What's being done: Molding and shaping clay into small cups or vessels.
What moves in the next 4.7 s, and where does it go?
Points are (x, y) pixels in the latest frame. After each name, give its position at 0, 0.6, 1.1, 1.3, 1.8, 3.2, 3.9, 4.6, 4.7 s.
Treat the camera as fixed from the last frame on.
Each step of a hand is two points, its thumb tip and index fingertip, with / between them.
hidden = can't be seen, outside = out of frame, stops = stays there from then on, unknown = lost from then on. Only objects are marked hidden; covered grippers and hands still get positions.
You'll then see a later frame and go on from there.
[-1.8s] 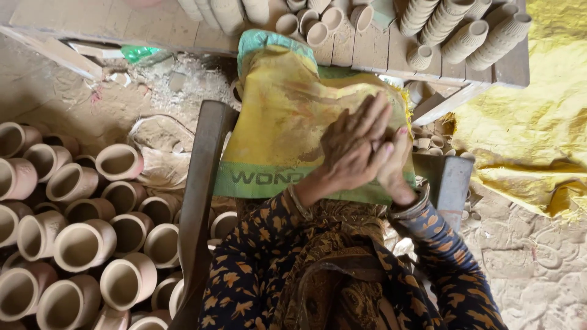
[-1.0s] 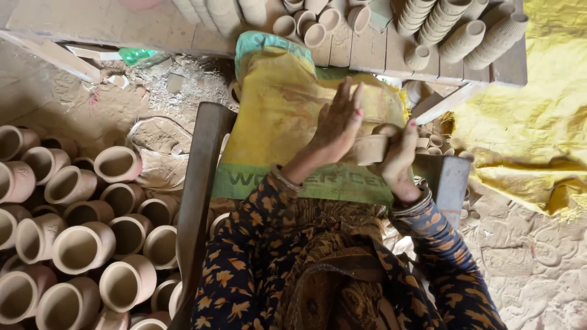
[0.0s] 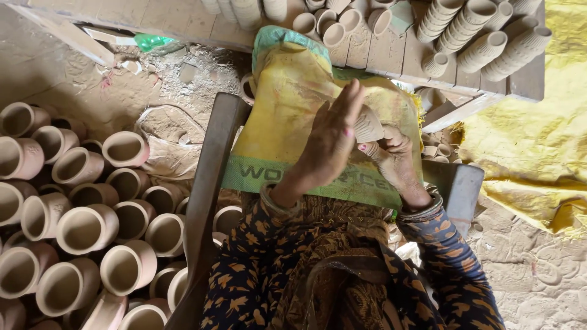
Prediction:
small ribbed clay cup: (368, 126) (365, 137) (361, 131) (361, 132) hidden (368, 124) (357, 138) (344, 141) (351, 139)
left hand: (349, 132)/(361, 93) (359, 119)/(369, 92) (326, 93)/(350, 63) (333, 103)/(356, 68) (370, 126)/(372, 95) (353, 127)/(353, 97) (348, 97)/(353, 74) (320, 85)/(323, 67) (317, 88)/(321, 70)
right hand: (362, 145)/(363, 132) (363, 149)/(361, 148) (359, 152)/(360, 140) (358, 152)/(359, 139) (357, 151)/(356, 152) (366, 146)/(366, 135) (356, 157)/(356, 157) (356, 150)/(351, 150) (362, 148)/(356, 142)

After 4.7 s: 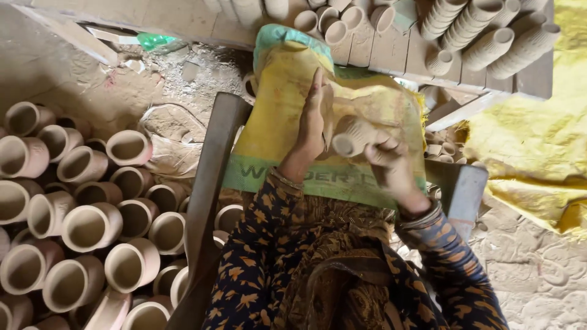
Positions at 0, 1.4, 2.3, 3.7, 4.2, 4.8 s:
small ribbed clay cup: (353, 138) (355, 124) hidden (367, 135) (362, 135) (356, 136)
brown piece of sandpaper: (327, 117) (335, 145) hidden hidden hidden (336, 151)
left hand: (319, 87)/(323, 69) (325, 101)/(341, 83) (389, 145)/(396, 110) (354, 138)/(357, 102) (367, 140)/(367, 110) (334, 112)/(352, 96)
right hand: (363, 147)/(358, 141) (364, 143)/(366, 133) (387, 135)/(371, 133) (360, 150)/(358, 133) (369, 145)/(361, 135) (350, 156)/(351, 146)

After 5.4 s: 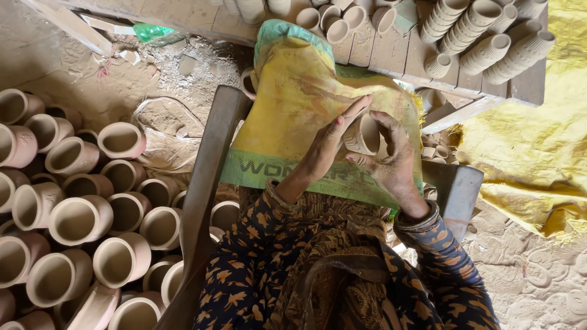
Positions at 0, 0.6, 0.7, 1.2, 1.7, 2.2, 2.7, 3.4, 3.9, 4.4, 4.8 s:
small ribbed clay cup: (362, 135) (375, 137) (379, 137) (383, 140) (387, 136) (363, 154) (384, 135) (402, 141) (403, 143) (381, 128) (369, 131)
left hand: (336, 116)/(365, 96) (341, 132)/(366, 103) (343, 134)/(367, 104) (355, 149)/(367, 112) (378, 144)/(379, 107) (356, 107)/(363, 78) (333, 119)/(352, 89) (378, 160)/(392, 125) (399, 166)/(404, 120) (367, 145)/(360, 106) (345, 129)/(341, 93)
right hand: (347, 158)/(374, 114) (350, 162)/(387, 114) (350, 159)/(394, 113) (360, 152)/(393, 122) (362, 141)/(388, 122) (353, 151)/(375, 124) (366, 158)/(389, 113) (429, 120)/(384, 112) (420, 131)/(402, 125) (370, 143)/(386, 112) (353, 161)/(373, 112)

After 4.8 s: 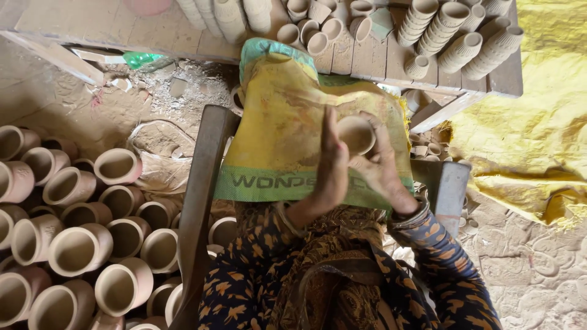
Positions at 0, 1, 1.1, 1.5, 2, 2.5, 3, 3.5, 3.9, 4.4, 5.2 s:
small ribbed clay cup: (355, 136) (367, 140) (378, 134) (384, 137) (389, 147) (386, 147) (383, 148) (377, 151) (371, 152) stops
brown piece of sandpaper: hidden (312, 153) (318, 150) (332, 151) (351, 153) (360, 153) (364, 150) (368, 150) (365, 154) (361, 152) (360, 151)
left hand: (330, 136)/(324, 102) (288, 119)/(294, 95) (295, 121)/(304, 96) (346, 162)/(357, 128) (389, 201)/(397, 162) (371, 194)/(379, 158) (392, 195)/(401, 171) (386, 186)/(396, 170) (380, 190)/(392, 174) (381, 190)/(391, 172) (379, 190)/(389, 169)
right hand: (343, 166)/(358, 117) (390, 136)/(352, 124) (411, 117)/(359, 119) (422, 116)/(376, 121) (411, 118)/(388, 126) (391, 126)/(385, 121) (377, 147)/(370, 136) (369, 143)/(366, 136) (361, 146)/(363, 133) stops

